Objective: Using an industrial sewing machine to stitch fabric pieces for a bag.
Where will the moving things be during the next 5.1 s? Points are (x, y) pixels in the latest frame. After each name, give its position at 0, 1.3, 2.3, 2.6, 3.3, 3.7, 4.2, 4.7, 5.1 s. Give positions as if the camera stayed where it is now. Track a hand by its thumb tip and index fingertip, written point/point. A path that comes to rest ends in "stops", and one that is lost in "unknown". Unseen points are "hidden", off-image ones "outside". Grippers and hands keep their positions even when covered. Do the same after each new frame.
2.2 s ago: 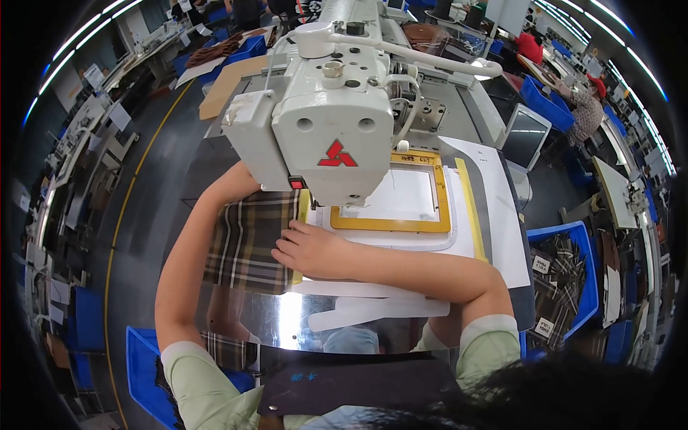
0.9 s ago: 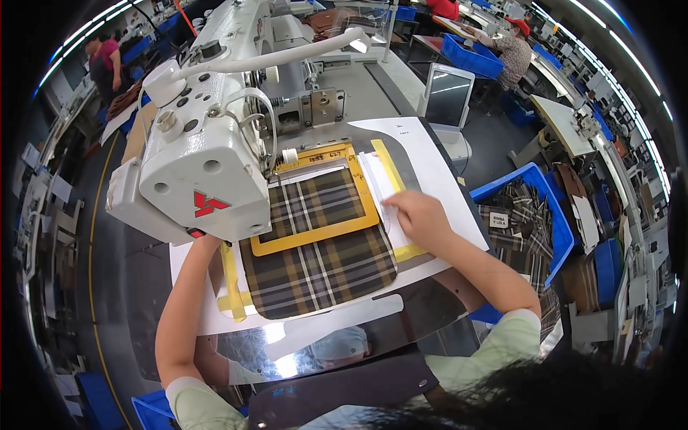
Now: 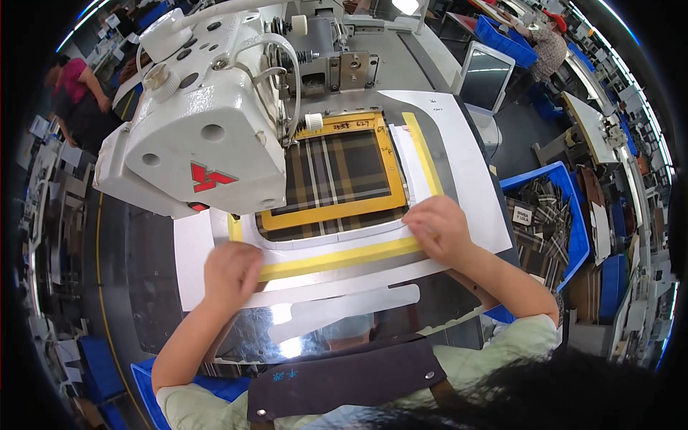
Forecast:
large plaid fabric panel with rounded corners: (328, 183) (332, 186) (325, 215) stops
plaid pocket piece with white label: (539, 271) (539, 271) (525, 266) (526, 265) (465, 183) (342, 179) (334, 178) stops
small stack of labelled plaid pieces: hidden hidden hidden hidden hidden hidden (534, 378) (506, 377) (522, 360)
left hand: (256, 257)/(255, 241) (288, 281)/(284, 257) (268, 265)/(272, 249) (272, 270)/(272, 252) (305, 267)/(297, 248) (248, 232)/(247, 227) (216, 227)/(220, 219) (221, 221)/(217, 209) (211, 214)/(212, 207)
right hand: (409, 220)/(410, 212) (391, 247)/(394, 236) (522, 260)/(527, 250) (517, 255)/(524, 246) (477, 138)/(475, 131) (312, 151)/(317, 144) (380, 227)/(377, 207) (510, 363)/(516, 369) (511, 358)/(509, 359)

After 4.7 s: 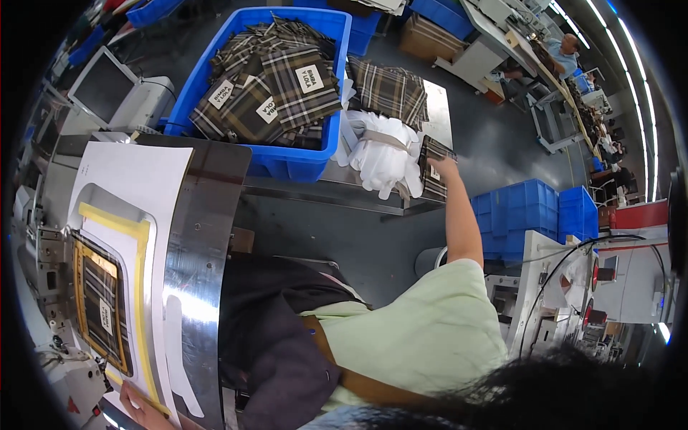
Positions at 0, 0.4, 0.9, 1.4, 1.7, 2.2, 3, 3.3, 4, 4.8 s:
small stack of labelled plaid pieces: (436, 170) (430, 143) (217, 28) outside outside outside outside outside outside outside
left hand: (128, 391)/(125, 387) (130, 392)/(128, 388) (147, 396)/(140, 397) outside outside outside outside outside outside outside
right hand: (423, 157)/(438, 153) (421, 153)/(422, 154) (314, 73)/(315, 49) outside outside outside outside outside outside outside

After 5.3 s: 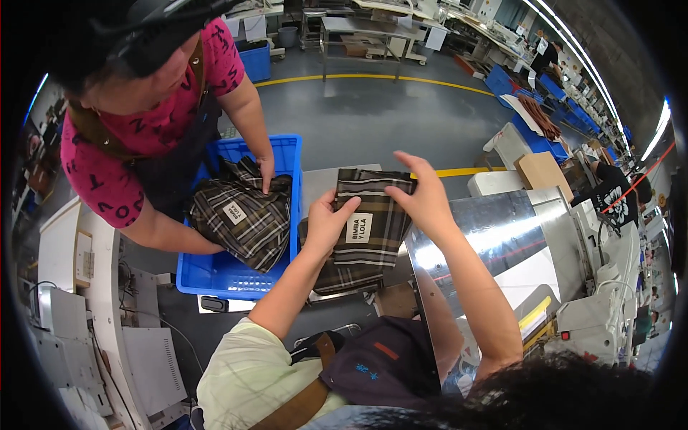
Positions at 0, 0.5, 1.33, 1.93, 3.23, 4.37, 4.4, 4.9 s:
small stack of labelled plaid pieces: (370, 219) (420, 248) outside outside hidden hidden hidden hidden
left hand: (357, 198)/(355, 188) (395, 237)/(399, 212) (509, 305)/(508, 302) (514, 269)/(508, 267) (509, 318)/(510, 313) (509, 333)/(525, 328) stops
right hand: (396, 185)/(404, 155) (429, 274)/(423, 266) outside outside (516, 377)/(529, 365) (504, 378)/(517, 363) (502, 377)/(514, 362) (499, 369)/(509, 357)

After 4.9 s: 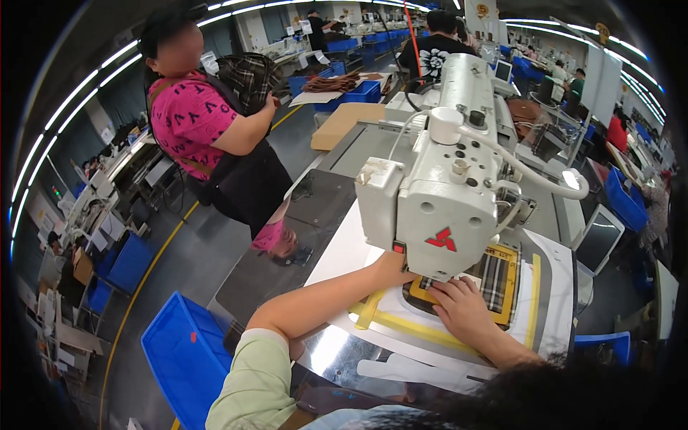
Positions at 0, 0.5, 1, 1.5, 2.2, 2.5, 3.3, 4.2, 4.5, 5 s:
left hand: (416, 272)/(426, 253) (417, 270)/(426, 250) (421, 272)/(428, 252) (395, 273)/(410, 265) (394, 257)/(411, 243) (395, 260)/(414, 248) (406, 259)/(420, 244) (405, 254)/(415, 241) (413, 252)/(420, 246) (408, 246)/(415, 244)
right hand: (435, 307)/(432, 290) (429, 304)/(425, 287) (435, 305)/(430, 289) (427, 307)/(425, 290) (422, 305)/(420, 290) (424, 306)/(421, 291) (431, 305)/(426, 289) (542, 261)/(541, 259) (576, 273)/(581, 266) (575, 280)/(576, 275)

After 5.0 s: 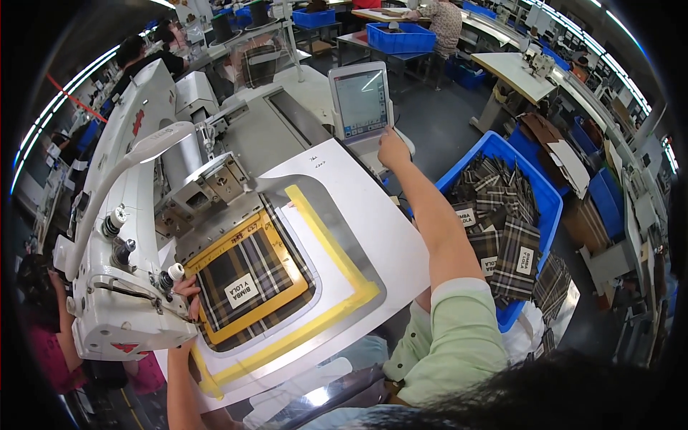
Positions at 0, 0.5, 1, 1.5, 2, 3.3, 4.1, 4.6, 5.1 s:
left hand: (194, 297)/(195, 292) (196, 302)/(196, 296) (209, 296)/(210, 289) (205, 303)/(203, 288) (209, 297)/(207, 281) (207, 306)/(208, 297) (213, 304)/(208, 282) (212, 300)/(208, 279) (205, 306)/(207, 287)
right hand: (383, 147)/(380, 143) (382, 150)/(378, 144) (362, 147)/(353, 139) (396, 153)/(387, 145) (392, 138)/(385, 129) (247, 342)/(233, 334) (246, 336)/(236, 328) (245, 332)/(238, 323) (249, 341)/(234, 332)

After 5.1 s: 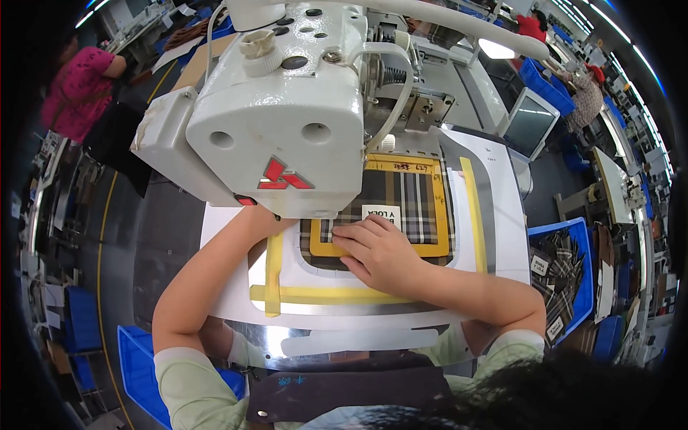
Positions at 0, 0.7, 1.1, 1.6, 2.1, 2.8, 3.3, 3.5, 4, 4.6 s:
plaid pocket piece with white label: (380, 206) (373, 230) stops
left hand: (299, 197)/(316, 181) (270, 197)/(268, 167) (258, 176)/(259, 160) (275, 199)/(273, 192) (283, 207)/(283, 201) (287, 209)/(288, 203) (288, 208)/(289, 202) (288, 211)/(289, 205) (287, 214)/(290, 209) (284, 221)/(287, 216)
right hand: (347, 258)/(338, 242) (353, 226)/(344, 207) (351, 220)/(345, 204) (371, 97)/(380, 74) (372, 104)/(384, 102) (376, 79)/(385, 77) (384, 69)/(391, 62) (384, 68)/(390, 65) (389, 67)/(395, 64) (387, 105)/(394, 98)

